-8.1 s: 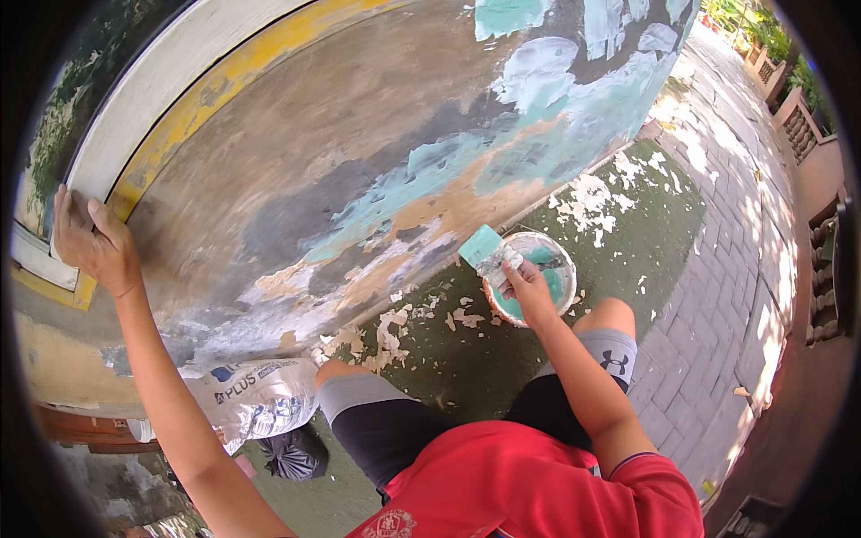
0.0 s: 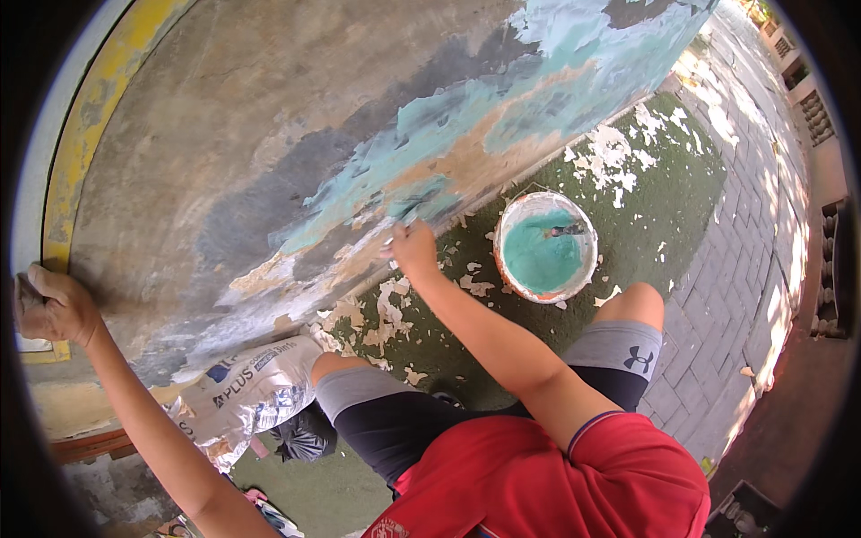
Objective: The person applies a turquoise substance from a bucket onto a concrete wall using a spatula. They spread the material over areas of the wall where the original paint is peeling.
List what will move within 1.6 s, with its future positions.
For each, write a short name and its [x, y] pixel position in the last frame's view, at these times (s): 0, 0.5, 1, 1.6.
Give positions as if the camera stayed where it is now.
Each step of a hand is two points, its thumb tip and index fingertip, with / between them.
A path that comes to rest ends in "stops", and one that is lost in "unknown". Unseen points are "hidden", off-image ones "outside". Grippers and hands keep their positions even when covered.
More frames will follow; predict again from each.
flat putty spatula: [400, 229] [429, 219] [448, 210] [452, 195]
right hand: [394, 222]/[394, 236] [423, 211]/[421, 222] [442, 210]/[439, 223] [444, 192]/[446, 204]

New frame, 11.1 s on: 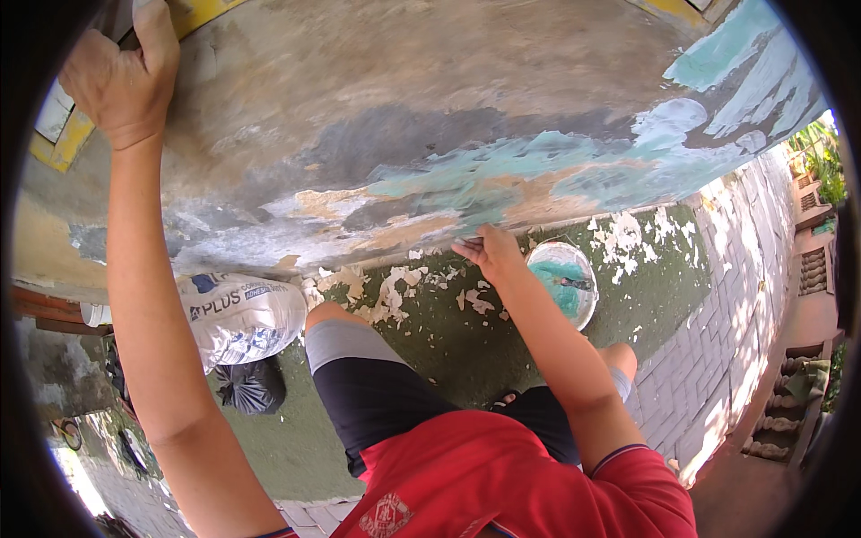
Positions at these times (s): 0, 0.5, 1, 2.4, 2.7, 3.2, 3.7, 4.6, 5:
flat putty spatula: [472, 237] [489, 203] [465, 209] [449, 254] [431, 227] [446, 236] [448, 243] [492, 242] [541, 282]
right hand: [479, 224]/[472, 225] [504, 184]/[494, 189] [457, 202]/[453, 204] [447, 258]/[461, 255] [425, 227]/[436, 222] [441, 238]/[449, 236] [441, 245]/[453, 243] [499, 246]/[506, 249] [546, 293]/[542, 290]

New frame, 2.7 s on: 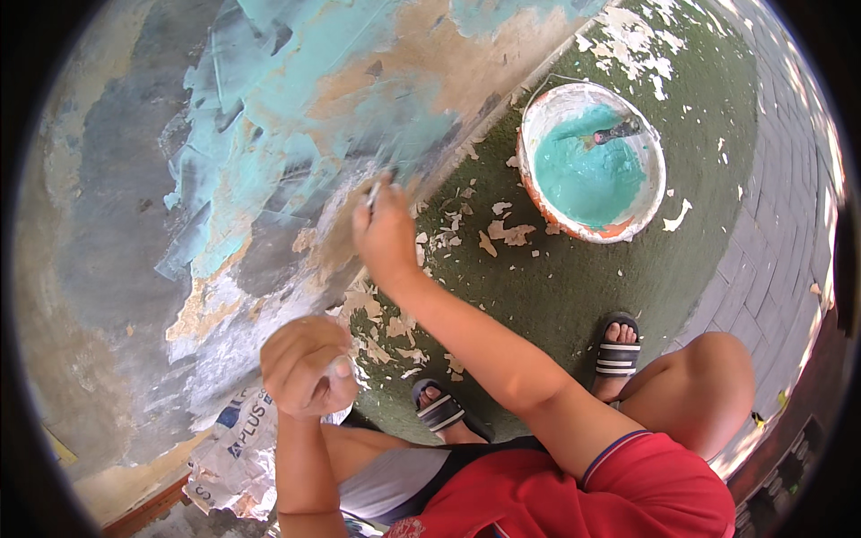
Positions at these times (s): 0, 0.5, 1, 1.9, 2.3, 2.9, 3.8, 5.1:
flat putty spatula: [375, 195] [409, 186] [419, 191] [440, 165] [575, 153] [567, 165] [607, 141] [380, 225]
left hand: [345, 346]/[338, 349] [341, 391]/[338, 396] [373, 397]/[365, 392] [428, 426]/[420, 391] [436, 421]/[424, 385] [429, 422]/[421, 379] [428, 421]/[416, 381] [419, 438]/[408, 397]
right hand: [365, 203]/[380, 183] [403, 194]/[414, 182] [409, 203]/[426, 185] [448, 166]/[471, 157] [591, 165]/[584, 162] [580, 181]/[576, 176] [614, 125]/[606, 124] [377, 245]/[395, 236]

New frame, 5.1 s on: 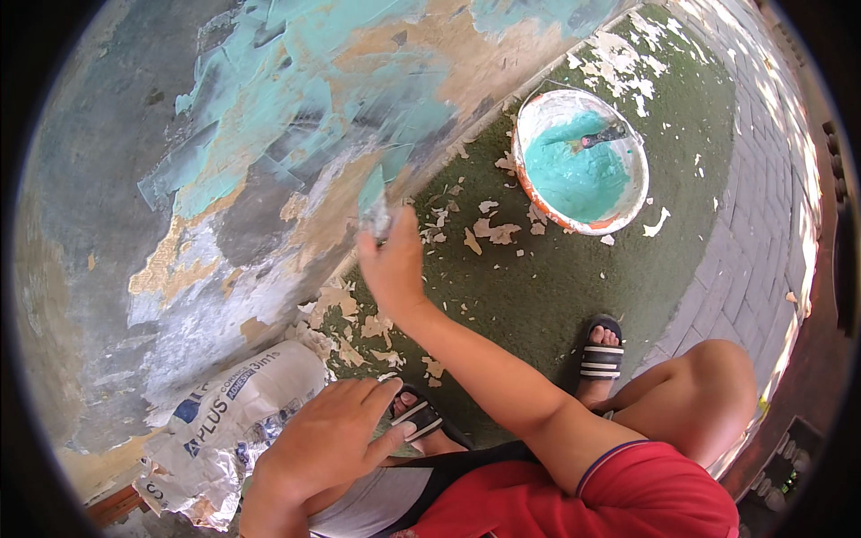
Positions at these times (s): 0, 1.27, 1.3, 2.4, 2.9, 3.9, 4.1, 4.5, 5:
flat putty spatula: [374, 206] [393, 228] [399, 222] [436, 176] [408, 180] [418, 129] [467, 129] [458, 99] [463, 123]
right hand: [369, 226]/[388, 219] [384, 238]/[399, 239] [387, 231]/[402, 232] [416, 182]/[432, 185] [391, 189]/[411, 188] [414, 129]/[431, 131] [452, 130]/[470, 133] [455, 95]/[465, 102] [466, 122]/[480, 128]

